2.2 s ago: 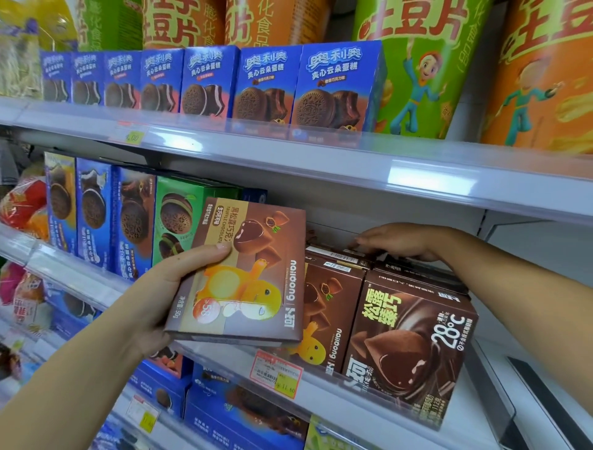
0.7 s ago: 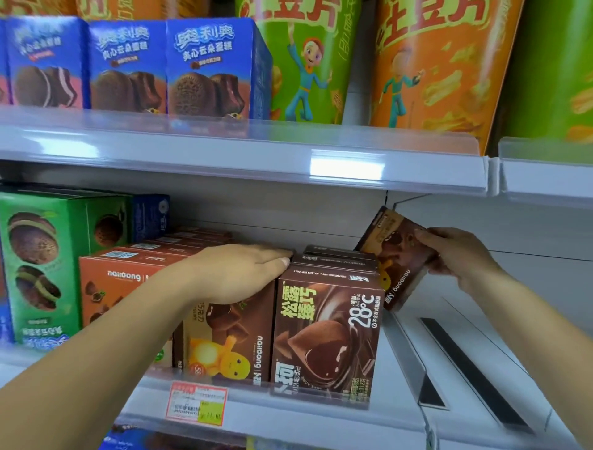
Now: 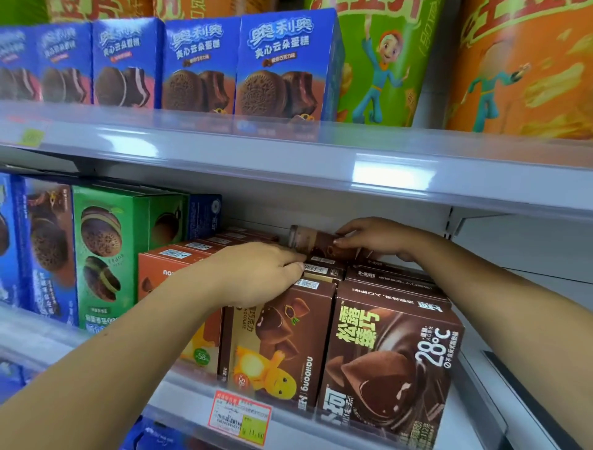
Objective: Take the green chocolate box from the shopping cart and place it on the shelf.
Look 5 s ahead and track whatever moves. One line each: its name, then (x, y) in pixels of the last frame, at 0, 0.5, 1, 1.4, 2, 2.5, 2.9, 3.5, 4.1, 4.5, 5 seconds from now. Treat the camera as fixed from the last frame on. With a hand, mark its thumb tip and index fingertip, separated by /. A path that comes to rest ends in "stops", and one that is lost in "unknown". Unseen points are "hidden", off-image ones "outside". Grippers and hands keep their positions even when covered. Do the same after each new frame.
brown chocolate box with yellow cartoon dragon: (324, 244) (333, 256) hidden hidden hidden hidden hidden hidden hidden hidden hidden
left hand: (307, 259)/(313, 257) (321, 246)/(317, 249) (342, 259)/(347, 265) (300, 289)/(332, 261) outside unknown
right hand: (334, 243)/(334, 235) (381, 227)/(380, 230) (446, 254)/(428, 268) (512, 296)/(478, 265) outside outside outside unknown

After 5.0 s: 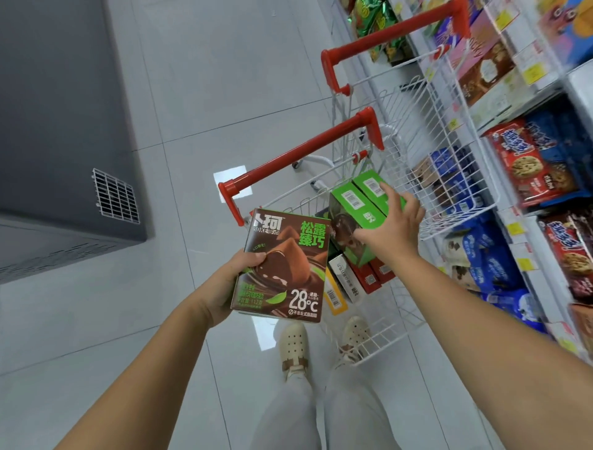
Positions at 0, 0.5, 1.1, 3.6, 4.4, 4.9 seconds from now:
green and brown 28°C chocolate box: (283, 265) outside hidden hidden hidden hidden
pair of green and brown 28°C chocolate boxes: (361, 213) outside hidden hidden hidden hidden
left hand: (269, 262)/(275, 262) (499, 349)/(445, 292) unknown
right hand: (362, 231)/(387, 186) outside unknown

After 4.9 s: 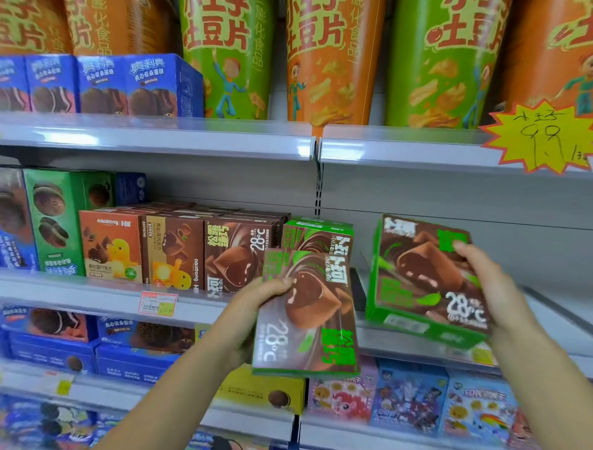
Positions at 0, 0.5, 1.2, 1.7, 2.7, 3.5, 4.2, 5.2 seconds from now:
green and brown 28°C chocolate box: (430, 281) (386, 221) (333, 221) hidden hidden hidden hidden hidden
green and brown 28°C chocolate box: (306, 314) (265, 291) (276, 290) (378, 283) (334, 214) stops
pair of green and brown 28°C chocolate boxes: (318, 241) (318, 241) (318, 241) (318, 241) (322, 262) (318, 269) (314, 266) (327, 266)
clear shelf divider with black base strip: (362, 292) (362, 292) (362, 292) (362, 292) (362, 292) (351, 302) (353, 298) (360, 298)
left hand: (295, 292)/(299, 289) (259, 274)/(256, 275) (267, 262)/(270, 259) (384, 249)/(373, 248) (343, 219)/(339, 215) (334, 221)/(329, 228) (355, 221)/(339, 220) (353, 246)/(346, 218)
right hand: (447, 244)/(434, 257) (392, 202)/(398, 208) (351, 233)/(348, 230) (437, 217)/(395, 241) (346, 212)/(340, 213) (358, 231)/(341, 241) (352, 230)/(338, 241) (348, 211)/(333, 221)

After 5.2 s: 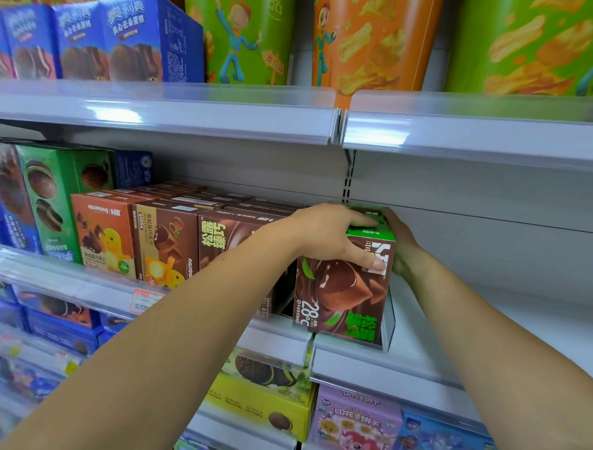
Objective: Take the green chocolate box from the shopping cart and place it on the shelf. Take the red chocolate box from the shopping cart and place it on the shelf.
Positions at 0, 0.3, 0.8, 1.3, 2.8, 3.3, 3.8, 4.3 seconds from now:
pair of green and brown 28°C chocolate boxes: (345, 288) (345, 284) (338, 283) (322, 280) hidden hidden hidden hidden
left hand: (383, 264)/(379, 220) (351, 252)/(342, 213) (338, 251)/(328, 211) (302, 245)/(304, 207) outside outside outside outside
right hand: (382, 208)/(362, 219) (393, 214)/(362, 229) (402, 222)/(379, 228) (404, 225)/(381, 230) (10, 446)/outside outside outside outside

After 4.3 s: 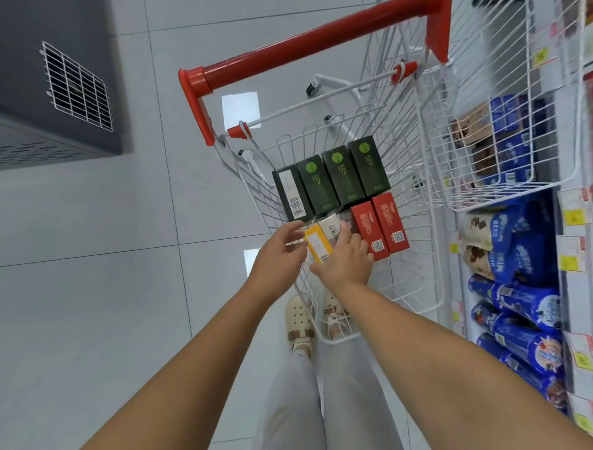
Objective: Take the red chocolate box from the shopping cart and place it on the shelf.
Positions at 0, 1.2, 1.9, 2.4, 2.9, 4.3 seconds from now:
pair of brown 72% dark chocolate boxes: (323, 238) (396, 287) hidden hidden hidden hidden
left hand: (306, 249)/(302, 219) (453, 339)/(397, 266) unknown
right hand: (309, 259)/(347, 220) (501, 376)/(475, 305) unknown

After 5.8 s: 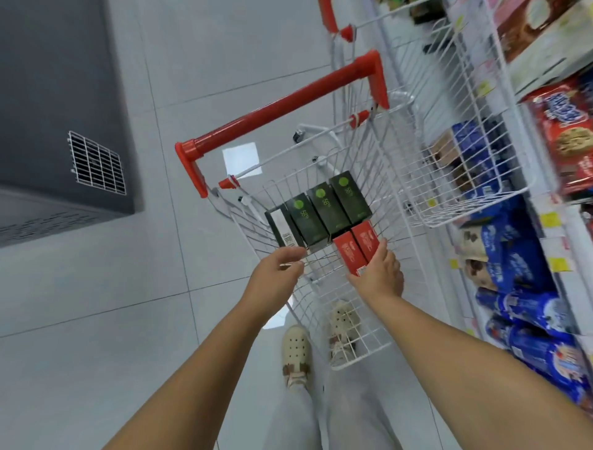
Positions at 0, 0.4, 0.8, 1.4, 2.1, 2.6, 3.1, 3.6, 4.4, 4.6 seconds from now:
pair of red Ultraman chocolate boxes: (358, 247) (354, 266) (330, 285) hidden hidden hidden hidden hidden hidden hidden
left hand: (302, 262)/(309, 248) (338, 274)/(316, 235) (321, 268)/(316, 260) outside unknown
right hand: (345, 275)/(387, 239) (364, 272)/(373, 231) (357, 246)/(349, 225) unknown

